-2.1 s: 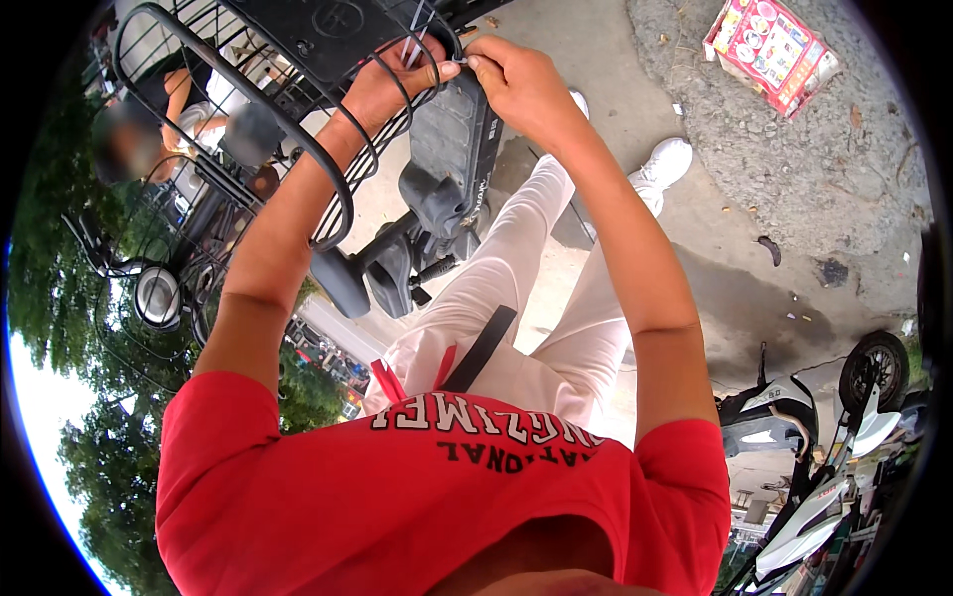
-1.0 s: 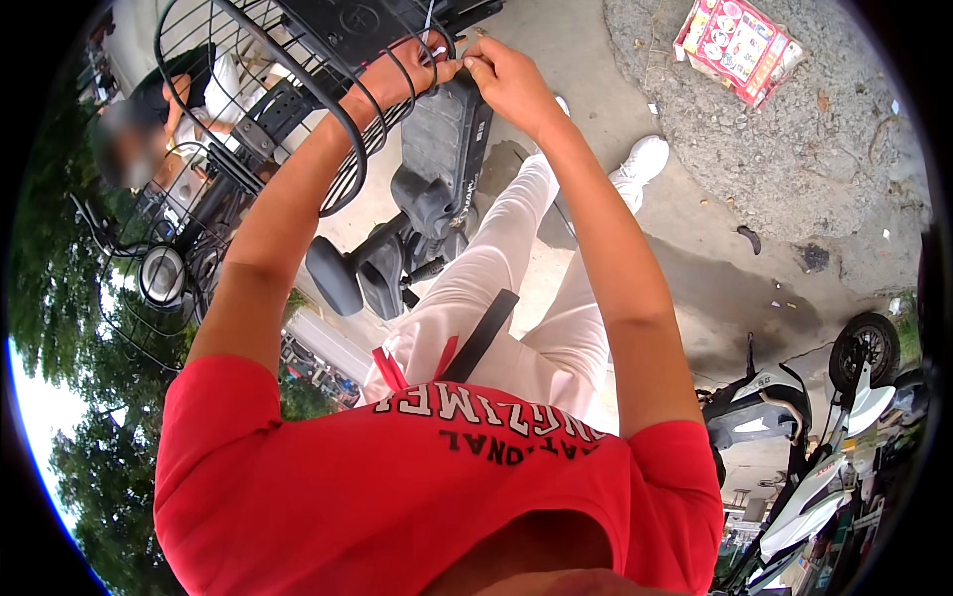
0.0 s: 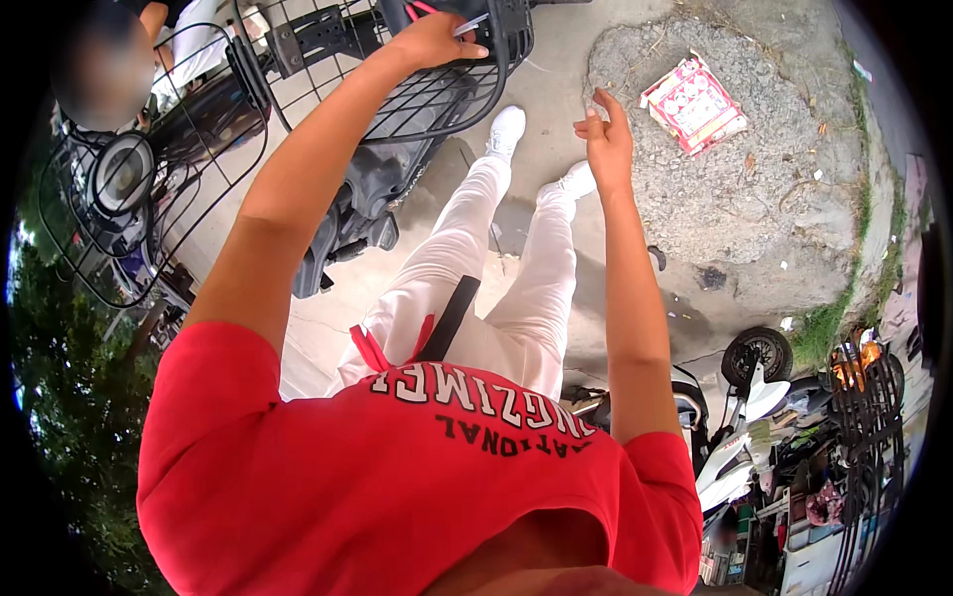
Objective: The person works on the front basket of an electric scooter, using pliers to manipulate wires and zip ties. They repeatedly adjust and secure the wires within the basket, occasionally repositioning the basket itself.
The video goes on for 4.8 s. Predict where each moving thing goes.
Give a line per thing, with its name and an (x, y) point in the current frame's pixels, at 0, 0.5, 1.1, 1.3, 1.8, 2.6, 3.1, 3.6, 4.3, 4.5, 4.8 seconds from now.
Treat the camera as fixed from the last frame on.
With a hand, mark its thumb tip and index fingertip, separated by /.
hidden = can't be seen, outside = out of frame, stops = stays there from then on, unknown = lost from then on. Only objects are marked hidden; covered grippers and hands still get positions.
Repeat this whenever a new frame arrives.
bunch of white zip ties: (465, 28) (276, 205) (312, 217) (315, 227) (345, 218) (240, 111) (364, 17) outside (359, 38) (377, 29) (396, 20)
white zip tie: hidden hidden hidden hidden hidden (257, 70) (284, 53) (315, 38) (364, 63) (383, 66) (398, 65)
red-handled pliers: (420, 10) (420, 10) (420, 10) (420, 10) (420, 10) (420, 10) (420, 10) outside (414, 12) stops
left hand: (484, 51)/(470, 37) (256, 172)/(285, 152) (288, 198)/(320, 170) (299, 208)/(324, 186) (339, 197)/(346, 195) (251, 98)/(268, 97) (378, 21)/(374, 32) (340, 0)/(338, 1) (375, 32)/(370, 45) (388, 30)/(390, 40) (411, 27)/(413, 32)
right hand: (593, 114)/(595, 97) (376, 202)/(378, 193) (336, 242)/(339, 242) (342, 253)/(346, 253) (365, 252)/(362, 235) (254, 81)/(257, 80) (280, 57)/(285, 55) (310, 46)/(320, 46) (362, 44)/(355, 47) (368, 48)/(364, 52) (376, 42)/(373, 48)

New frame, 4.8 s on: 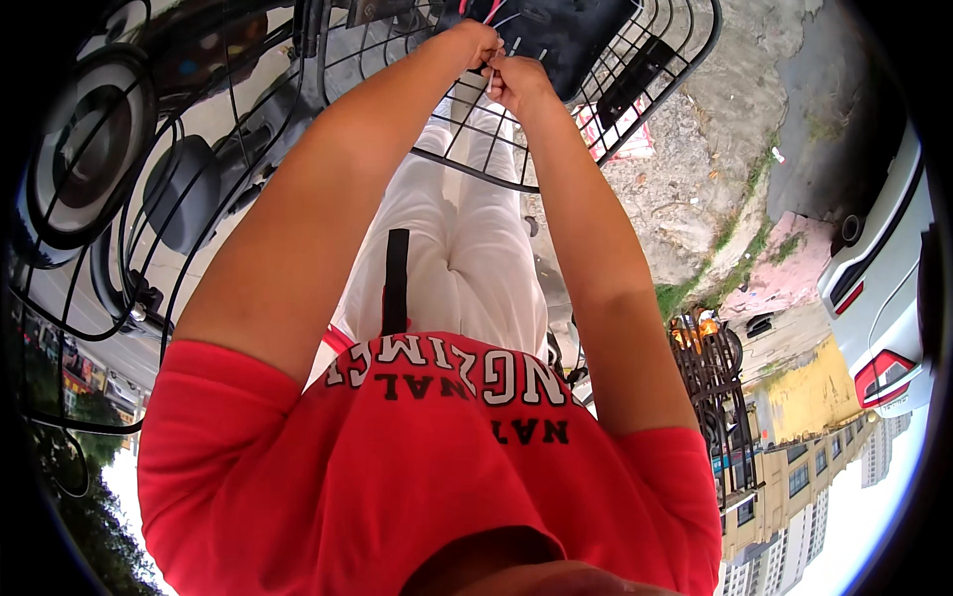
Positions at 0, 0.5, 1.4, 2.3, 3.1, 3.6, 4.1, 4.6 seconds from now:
bunch of white zip ties: (493, 22) (501, 23) (492, 17) (543, 21) (548, 25) (547, 30) (539, 32) (548, 38)
white zip tie: (487, 83) (490, 78) (479, 70) hidden hidden (558, 44) hidden hidden
left hand: (505, 41)/(505, 48) (515, 47)/(502, 53) (510, 41)/(503, 48) (540, 53)/(537, 58) (548, 47)/(540, 51) (557, 45)/(561, 47) (549, 55)/(540, 57) (548, 60)/(536, 59)
right hand: (492, 57)/(488, 63) (492, 59)/(487, 66) (490, 51)/(481, 56) (597, 70)/(589, 66) (579, 58)/(571, 53) (568, 53)/(562, 48) (562, 52)/(555, 47) (556, 54)/(550, 50)

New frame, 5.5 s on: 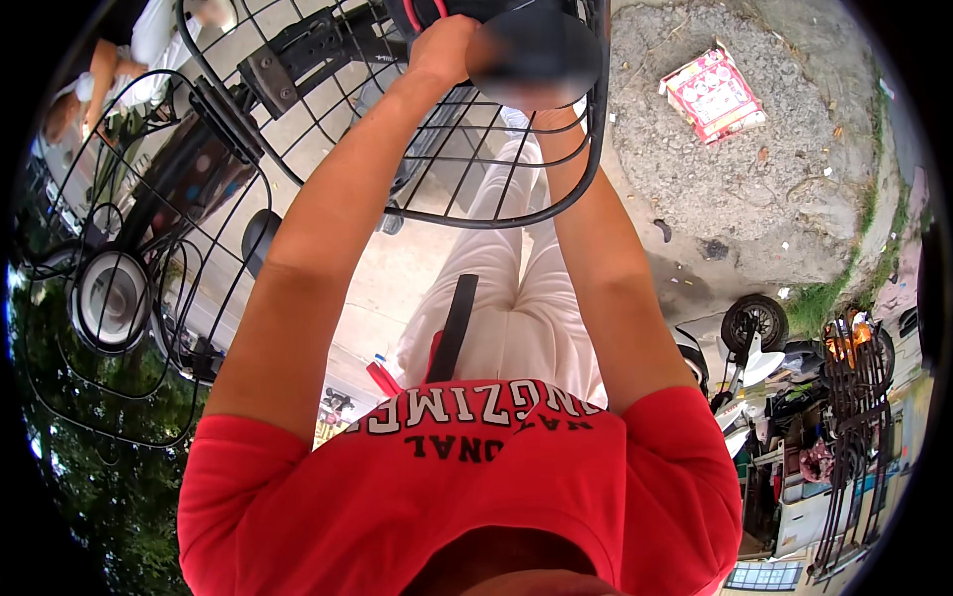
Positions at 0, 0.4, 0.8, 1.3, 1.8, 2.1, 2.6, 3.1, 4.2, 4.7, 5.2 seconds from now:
bunch of white zip ties: (472, 27) (474, 28) (303, 160) (441, 171) (521, 131) (566, 112) (576, 107) (579, 101) (582, 101) (577, 100) (566, 101)
left hand: (497, 51)/(475, 48) (494, 60)/(469, 52) (326, 163)/(355, 176) (469, 170)/(479, 168) (527, 72)/(530, 80) (546, 66)/(552, 75) (563, 70)/(559, 65) (568, 62)/(567, 64) (575, 59)/(573, 56) (565, 59)/(569, 61) (551, 56)/(555, 55)
right hand: (516, 41)/(508, 38) (500, 47)/(493, 45) (499, 51)/(491, 49) (505, 62)/(499, 60) (548, 62)/(546, 55) (570, 67)/(565, 59) (557, 46)/(546, 34) (579, 55)/(573, 55) (581, 44)/(571, 39) (578, 48)/(567, 45) (570, 46)/(554, 43)

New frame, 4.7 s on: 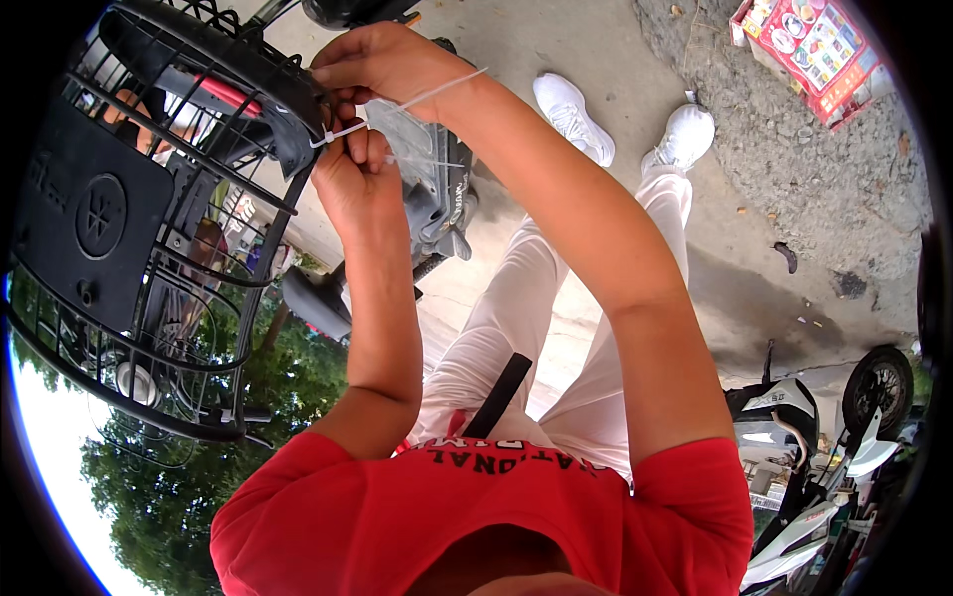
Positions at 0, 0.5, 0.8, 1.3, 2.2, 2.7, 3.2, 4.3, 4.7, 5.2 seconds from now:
bunch of white zip ties: (402, 159) (388, 168) (381, 179) (332, 240) (318, 280) (311, 239) (362, 311) (158, 411) (154, 230) (163, 212)
white zip tie: hidden hidden hidden hidden (254, 150) (240, 163) (268, 132) (216, 185) (198, 206) (200, 197)
left hand: (321, 111)/(334, 106) (312, 115)/(321, 105) (302, 125)/(306, 120) (272, 176)/(267, 183) (245, 171)/(251, 166) (310, 242)/(328, 241) (364, 315)/(386, 326) (159, 424)/(178, 426) (157, 235)/(169, 244) (168, 213)/(176, 225)
right hand: (317, 80)/(313, 83) (307, 86)/(302, 91) (293, 101)/(291, 101) (246, 166)/(248, 164) (275, 153)/(273, 122) (269, 200)/(262, 181) (285, 151)/(284, 142) (244, 154)/(245, 132) (233, 178)/(234, 153) (227, 183)/(229, 153)

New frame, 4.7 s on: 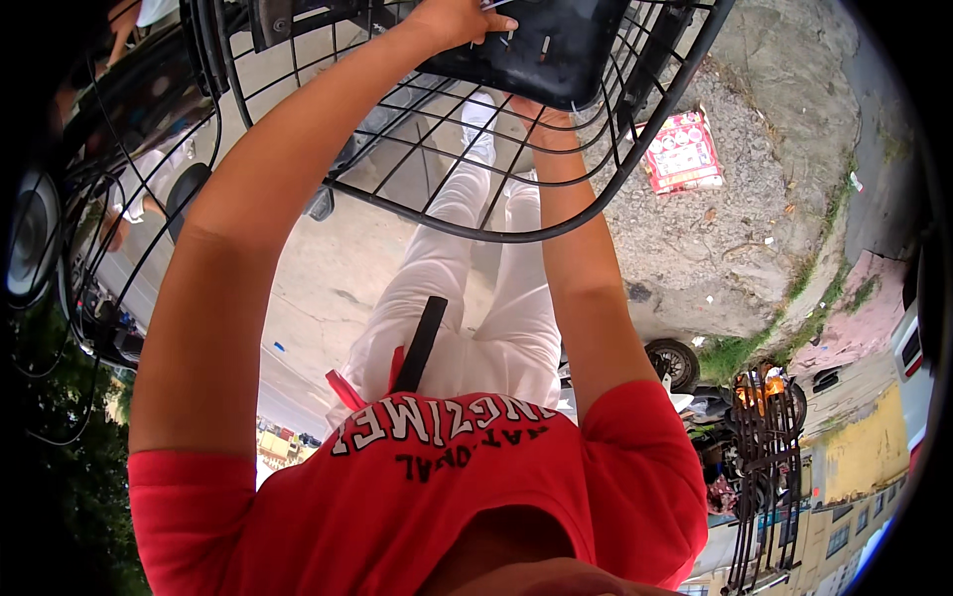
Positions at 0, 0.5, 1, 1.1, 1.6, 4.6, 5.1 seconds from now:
bunch of white zip ties: (491, 6) (494, 5) (413, 104) (269, 291) (357, 434) hidden hidden
left hand: (511, 21)/(485, 28) (516, 20)/(494, 26) (452, 144)/(449, 119) (311, 341)/(295, 294) (371, 450)/(374, 444) outside outside
right hand: (528, 53)/(528, 39) (528, 51)/(529, 36) (524, 111)/(523, 93) (530, 202)/(534, 180) (615, 444)/(615, 435) unknown

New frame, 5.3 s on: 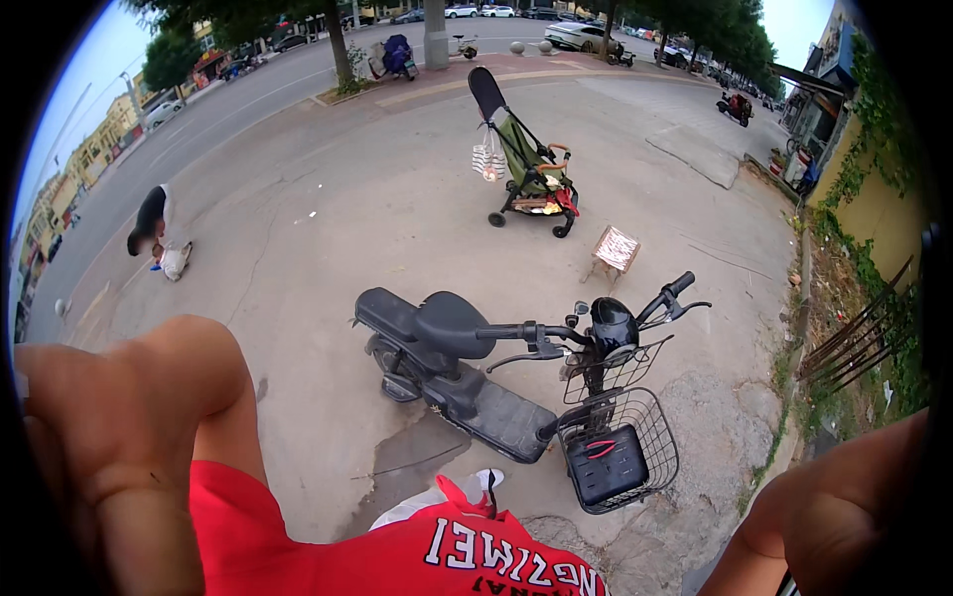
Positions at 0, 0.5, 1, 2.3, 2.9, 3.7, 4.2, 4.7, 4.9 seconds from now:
bunch of white zip ties: hidden (327, 343) (525, 398) (599, 430) (676, 442) (586, 450) (591, 444) stops
left hand: (203, 467)/(268, 424) (324, 322)/(363, 319) (534, 374)/(551, 380) (605, 439)/(604, 443) (684, 440)/(684, 458) (594, 446)/(594, 448) (603, 440)/(599, 444) stops
right hand: (746, 484)/(785, 469) (543, 433)/(537, 412) (552, 436)/(544, 436) (602, 448)/(600, 453) (612, 419)/(604, 423) (600, 450)/(605, 450) (601, 450)/(606, 448) (603, 450)/(605, 448) (611, 450)/(608, 450)

